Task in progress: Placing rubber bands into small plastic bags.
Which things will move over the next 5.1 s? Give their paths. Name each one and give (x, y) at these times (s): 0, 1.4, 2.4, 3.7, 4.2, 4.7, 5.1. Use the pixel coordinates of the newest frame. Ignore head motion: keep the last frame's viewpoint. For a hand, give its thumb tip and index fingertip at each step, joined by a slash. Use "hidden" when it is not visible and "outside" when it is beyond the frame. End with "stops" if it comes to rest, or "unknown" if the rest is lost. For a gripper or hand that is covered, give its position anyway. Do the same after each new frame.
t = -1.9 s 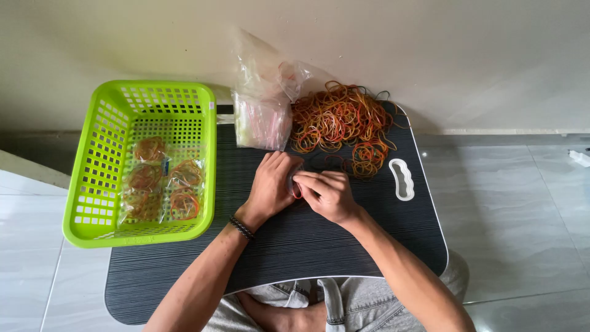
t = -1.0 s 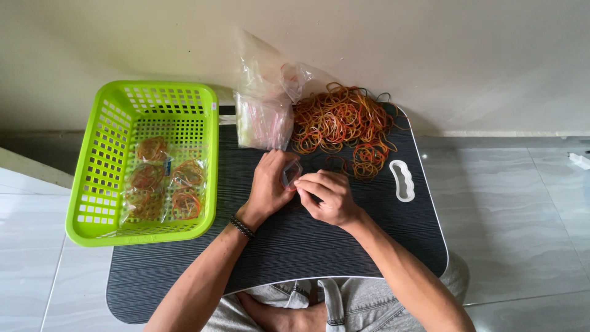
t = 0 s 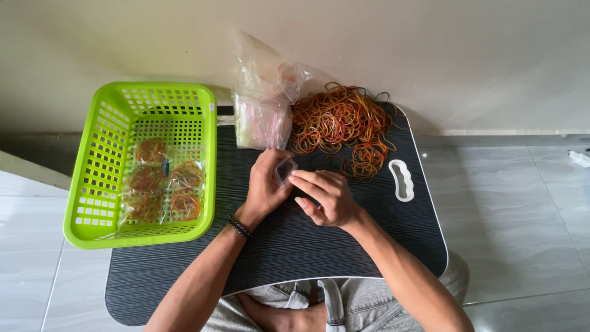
small clear zip bag: (285, 172) (267, 163) (287, 173) (264, 163) (264, 163) (270, 165) (293, 182)
yellow rubber band: hidden hidden hidden hidden (296, 195) (301, 171) (294, 185)
left hand: (292, 173)/(289, 156) (282, 156)/(275, 148) (293, 172)/(290, 152) (281, 156)/(271, 150) (279, 156)/(270, 150) (283, 158)/(275, 151) (301, 182)/(299, 163)
right hand: (299, 198)/(294, 178) (299, 185)/(297, 181) (301, 184)/(302, 182) (300, 179)/(298, 170) (296, 194)/(296, 190) (315, 171)/(318, 168) (304, 181)/(305, 179)

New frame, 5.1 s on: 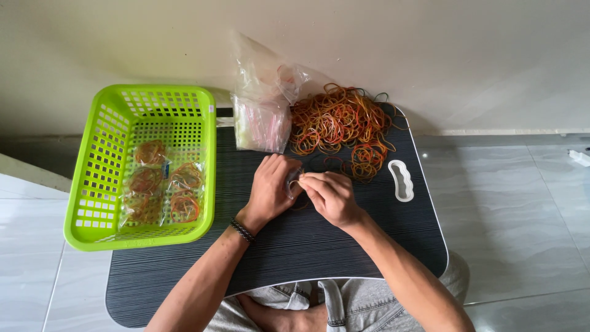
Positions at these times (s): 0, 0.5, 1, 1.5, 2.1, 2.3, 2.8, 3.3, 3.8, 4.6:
small clear zip bag: (293, 183) (298, 196) (268, 163) (264, 162) (282, 170) (293, 182) (299, 199) (282, 171) (295, 187) (302, 188)
orange rubber band: (299, 202) (299, 202) (299, 202) (300, 198) (313, 158) (297, 169) hidden hidden hidden hidden
left hand: (301, 183)/(299, 164) (300, 199)/(307, 179) (284, 157)/(275, 149) (281, 155)/(272, 147) (294, 168)/(288, 152) (298, 176)/(297, 158) (301, 199)/(309, 179) (295, 168)/(287, 153) (299, 190)/(300, 172) (301, 170)/(314, 152)
right hand: (304, 182)/(305, 179) (284, 218)/(303, 205) (299, 190)/(298, 175) (301, 188)/(304, 184) (317, 172)/(315, 166) (301, 184)/(297, 177) (284, 219)/(303, 208) (307, 194)/(301, 178) (288, 207)/(295, 197) (309, 171)/(305, 177)

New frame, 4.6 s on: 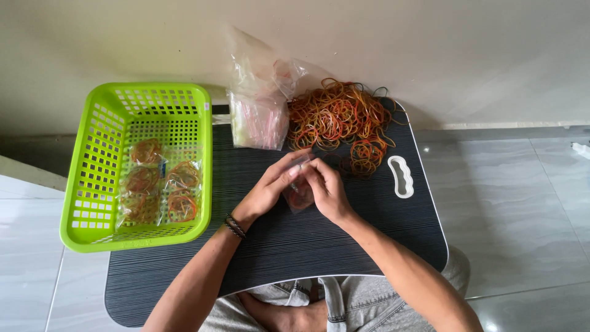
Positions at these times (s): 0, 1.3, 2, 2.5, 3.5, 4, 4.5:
left hand: (298, 170)/(310, 151) (296, 167)/(298, 173) (296, 166)/(297, 175) (296, 167)/(297, 171) (304, 180)/(305, 183) (297, 166)/(298, 175) (288, 158)/(297, 161)
right hand: (306, 170)/(302, 176) (313, 161)/(313, 170) (311, 163)/(311, 165) (309, 165)/(308, 167) (316, 159)/(313, 163) (319, 159)/(312, 166) (312, 161)/(311, 165)

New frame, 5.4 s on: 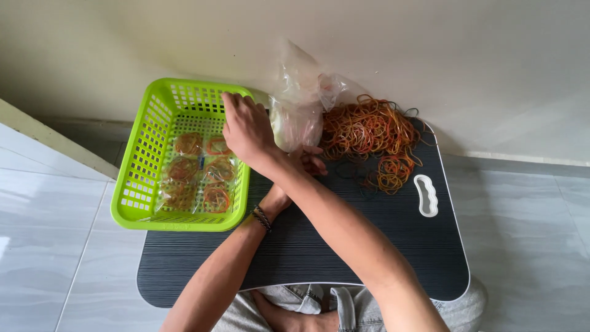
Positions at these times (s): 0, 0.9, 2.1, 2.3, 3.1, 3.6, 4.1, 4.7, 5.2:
small clear zip bag: hidden hidden (298, 78) (296, 94) (329, 157) (328, 172) (323, 169) (324, 172) (330, 159)
left hand: (301, 148)/(319, 153) (302, 147)/(319, 155) (301, 148)/(320, 156) (303, 149)/(321, 155) (312, 154)/(329, 154) (323, 161)/(328, 160) (322, 174)/(320, 169) (325, 177)/(323, 157) (333, 182)/(323, 138)
right hand: (227, 121)/(225, 102) (326, 79)/(337, 85) (313, 72)/(315, 68) (303, 92)/(298, 94) (346, 152)/(355, 130) (342, 173)/(352, 156) (331, 185)/(331, 170) (328, 189)/(329, 175) (334, 175)/(332, 169)

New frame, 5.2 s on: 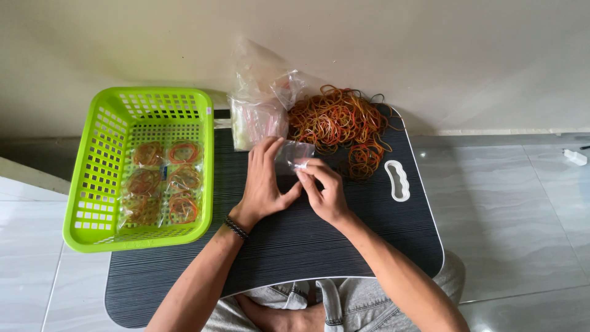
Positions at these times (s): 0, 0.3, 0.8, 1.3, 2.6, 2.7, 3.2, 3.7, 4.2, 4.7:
small clear zip bag: (294, 157) (293, 156) (289, 157) (288, 167) (288, 169) (288, 169) (286, 170) (276, 162) stops
red rubber band: hidden hidden hidden hidden hidden hidden hidden (335, 165) (334, 162) (302, 194)
left hand: (300, 181)/(280, 137) (269, 148)/(264, 135) (256, 145)/(256, 145) (289, 176)/(289, 145) (291, 178)/(289, 152) (292, 177)/(289, 152) (292, 174)/(288, 150) (283, 159)/(275, 143) stops
right hand: (301, 172)/(298, 167) (301, 174)/(301, 171) (302, 170)/(302, 168) (292, 185)/(288, 179) (289, 193)/(288, 169) (289, 194)/(288, 165) (297, 187)/(293, 169) (338, 176)/(344, 169) (333, 171)/(335, 169) (300, 200)/(300, 197)

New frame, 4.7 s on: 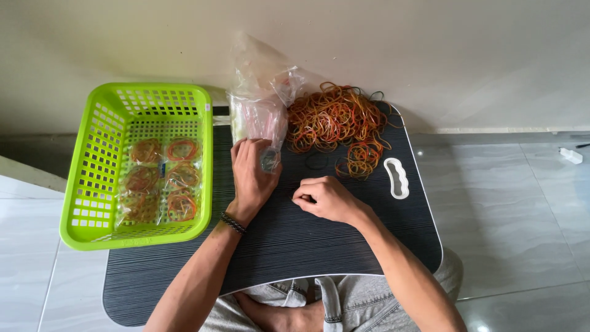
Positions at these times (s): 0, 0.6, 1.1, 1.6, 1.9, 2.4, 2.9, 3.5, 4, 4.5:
yellow rubber band: hidden hidden hidden hidden (344, 169) (344, 170) (299, 194) stops
dark green rubber band: (316, 160) (316, 160) (316, 160) (316, 160) (316, 160) (316, 160) (316, 160) (303, 174) stops
red rubber band: hidden hidden hidden hidden hidden hidden hidden hidden (345, 172) (322, 183)
right hand: (298, 200)/(298, 197) (323, 170)/(324, 167) (301, 194)/(301, 192) (329, 172)/(329, 167) (341, 172)/(341, 165) (340, 164)/(342, 165) (305, 184)/(303, 181) (316, 182)/(302, 168) (339, 180)/(346, 175) (314, 183)/(315, 180)

